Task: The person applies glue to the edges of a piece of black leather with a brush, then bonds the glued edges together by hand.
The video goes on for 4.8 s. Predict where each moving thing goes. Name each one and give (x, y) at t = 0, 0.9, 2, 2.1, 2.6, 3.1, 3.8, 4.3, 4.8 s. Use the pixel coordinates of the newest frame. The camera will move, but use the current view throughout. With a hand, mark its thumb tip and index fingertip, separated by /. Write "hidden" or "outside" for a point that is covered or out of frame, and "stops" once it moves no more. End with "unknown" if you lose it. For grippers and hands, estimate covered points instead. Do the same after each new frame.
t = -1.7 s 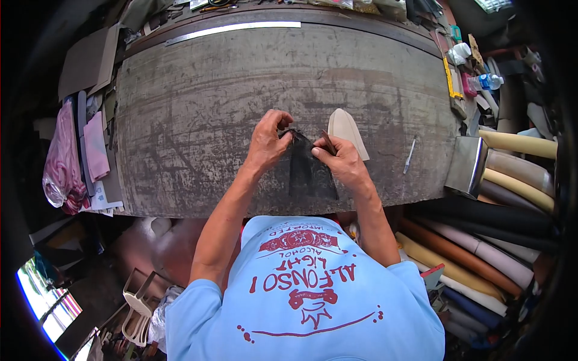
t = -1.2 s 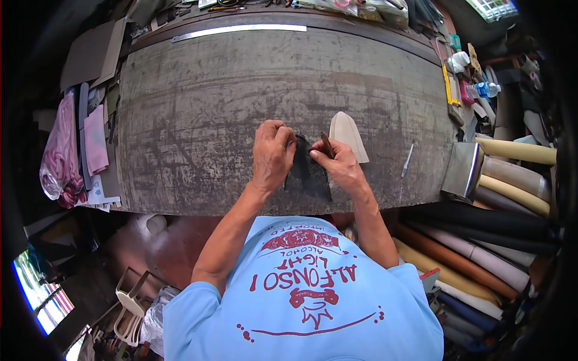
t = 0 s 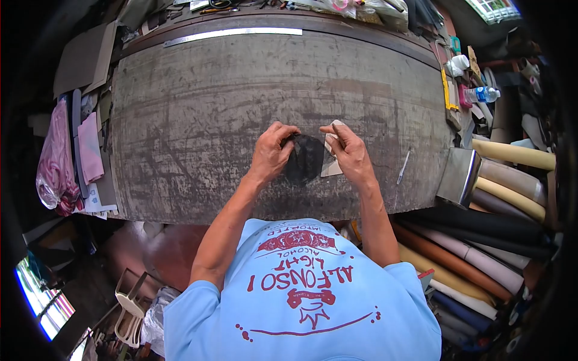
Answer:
black sheer fabric piece: (305, 158) (295, 174) (291, 140) stops
brown-handled tool with teal tip: (329, 134) (311, 150) (322, 92) (314, 95) (304, 105) (302, 109) (310, 112) (307, 109) (303, 111)
left hand: (291, 142)/(296, 132) (294, 150)/(286, 154) (285, 111)/(281, 115) (284, 112)/(280, 116) (284, 114)/(279, 117) (283, 115)/(278, 119) (289, 111)/(278, 115) (285, 111)/(281, 114) (284, 112)/(280, 113)
right hand: (328, 137)/(325, 129) (294, 163)/(299, 162) (317, 80)/(310, 83) (304, 88)/(298, 87) (294, 101)/(291, 101) (292, 107)/(290, 103) (301, 107)/(300, 102) (295, 107)/(294, 102) (294, 109)/(293, 103)

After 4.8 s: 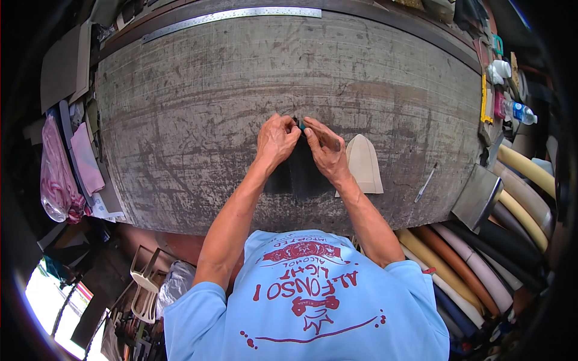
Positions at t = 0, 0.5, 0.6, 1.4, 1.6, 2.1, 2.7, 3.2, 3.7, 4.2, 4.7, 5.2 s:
black sheer fabric piece: (301, 166) (300, 166) (300, 166) (301, 168) (304, 165) (303, 164) (303, 167) (302, 168) (302, 167) (302, 167) (305, 166) (283, 192)
brown-handled tool with teal tip: (320, 134) (320, 134) (322, 133) (320, 136) (332, 131) (324, 123) (323, 129) (316, 135) (318, 134) (314, 132) (358, 120) (309, 159)
left hand: (296, 127)/(290, 127) (294, 130)/(288, 133) (292, 131)/(286, 133) (296, 131)/(287, 137) (298, 122)/(286, 129) (296, 123)/(287, 125) (293, 125)/(286, 127) (291, 125)/(285, 126) (290, 125)/(283, 129) (290, 123)/(284, 126) (284, 131)/(277, 134) (261, 158)/(260, 158)
right hand: (307, 132)/(306, 121) (308, 131)/(305, 122) (309, 130)/(306, 121) (306, 132)/(304, 121) (318, 125)/(315, 115) (311, 118)/(306, 111) (310, 124)/(304, 121) (303, 129)/(302, 120) (306, 129)/(303, 120) (301, 130)/(299, 121) (353, 110)/(339, 108) (290, 169)/(291, 165)

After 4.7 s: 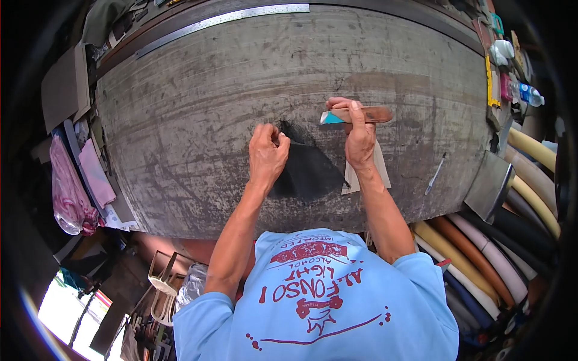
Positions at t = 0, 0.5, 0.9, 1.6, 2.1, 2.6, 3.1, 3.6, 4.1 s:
black sheer fabric piece: (305, 167) (284, 195) (272, 212) (284, 216) (283, 237) (287, 242) (302, 236) (304, 227) (291, 240)
brown-handled tool with teal tip: (356, 116) (308, 160) (293, 171) (312, 193) (328, 216) (342, 211) (327, 214) (326, 216) (320, 217)
left hand: (282, 133)/(275, 137) (259, 163)/(259, 162) (247, 185)/(239, 177) (269, 203)/(274, 196) (262, 229)/(271, 224) (248, 231)/(259, 230) (282, 232)/(273, 221) (283, 216)/(276, 206) (277, 223)/(272, 215)
right hand: (349, 105)/(335, 105) (289, 172)/(290, 167) (278, 182)/(282, 175) (295, 199)/(298, 189) (306, 217)/(316, 200) (317, 221)/(319, 213) (305, 224)/(309, 216) (305, 225)/(309, 215) (296, 224)/(303, 218)

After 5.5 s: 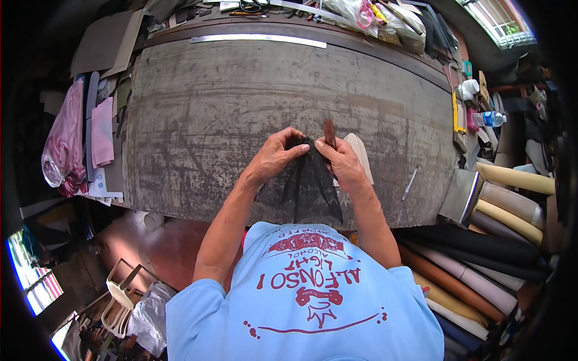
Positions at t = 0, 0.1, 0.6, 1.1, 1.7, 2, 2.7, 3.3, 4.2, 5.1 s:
black sheer fabric piece: (307, 180) (307, 183) (302, 183) (306, 181) (306, 188) (301, 185) (297, 180) (292, 173) stops
brown-handled tool with teal tip: (330, 136) (329, 137) (313, 145) (328, 139) (323, 146) (330, 146) (321, 143) (326, 139) (317, 138) (323, 133)
left hand: (308, 147)/(306, 142) (307, 147)/(304, 144) (304, 145)/(301, 144) (305, 146)/(303, 137) (305, 150)/(304, 145) (309, 152)/(306, 141) (304, 146)/(303, 144) (310, 137)/(301, 145) (300, 137)/(297, 136) (303, 139)/(302, 138)
right hand: (318, 142)/(316, 148) (318, 141)/(318, 144) (315, 146)/(312, 138) (318, 143)/(316, 150) (315, 155)/(314, 160) (321, 151)/(318, 155) (313, 147)/(312, 150) (311, 141)/(313, 144) (311, 142)/(314, 141) (318, 124)/(314, 119)

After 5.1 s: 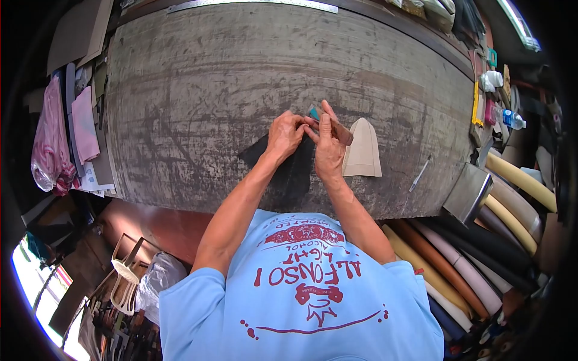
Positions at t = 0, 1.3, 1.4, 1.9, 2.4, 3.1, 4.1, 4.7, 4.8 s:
black sheer fabric piece: (290, 167) (297, 169) (297, 169) (298, 165) (298, 158) (300, 156) (297, 151) stops
left hand: (305, 126)/(304, 123) (306, 125)/(303, 123) (306, 124)/(303, 123) (305, 121)/(301, 121) (303, 112)/(299, 114) (302, 108)/(297, 109) stops
right hand: (325, 115)/(320, 105) (314, 132)/(317, 124) (315, 132)/(316, 124) (317, 130)/(317, 120) (315, 120)/(314, 111) stops

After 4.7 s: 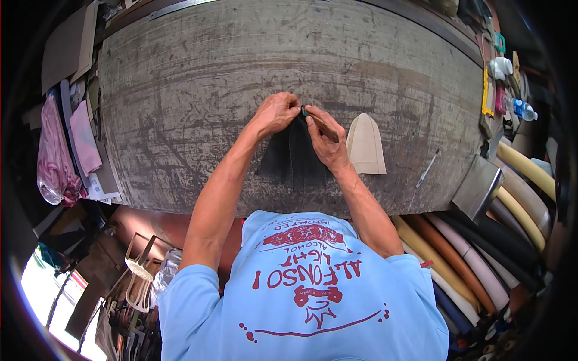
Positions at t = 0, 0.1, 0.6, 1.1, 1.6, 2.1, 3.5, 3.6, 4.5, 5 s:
brown-handled tool with teal tip: (321, 125) (320, 125) (323, 124) (319, 125) (324, 125) (321, 124) (320, 126) (320, 124) (316, 123) (348, 114)
right hand: (309, 120)/(307, 109) (308, 120)/(307, 109) (310, 119)/(310, 109) (307, 119)/(307, 109) (310, 119)/(311, 106) (308, 119)/(308, 109) (307, 122)/(308, 111) (307, 120)/(309, 109) (306, 118)/(306, 107) (343, 104)/(330, 99)

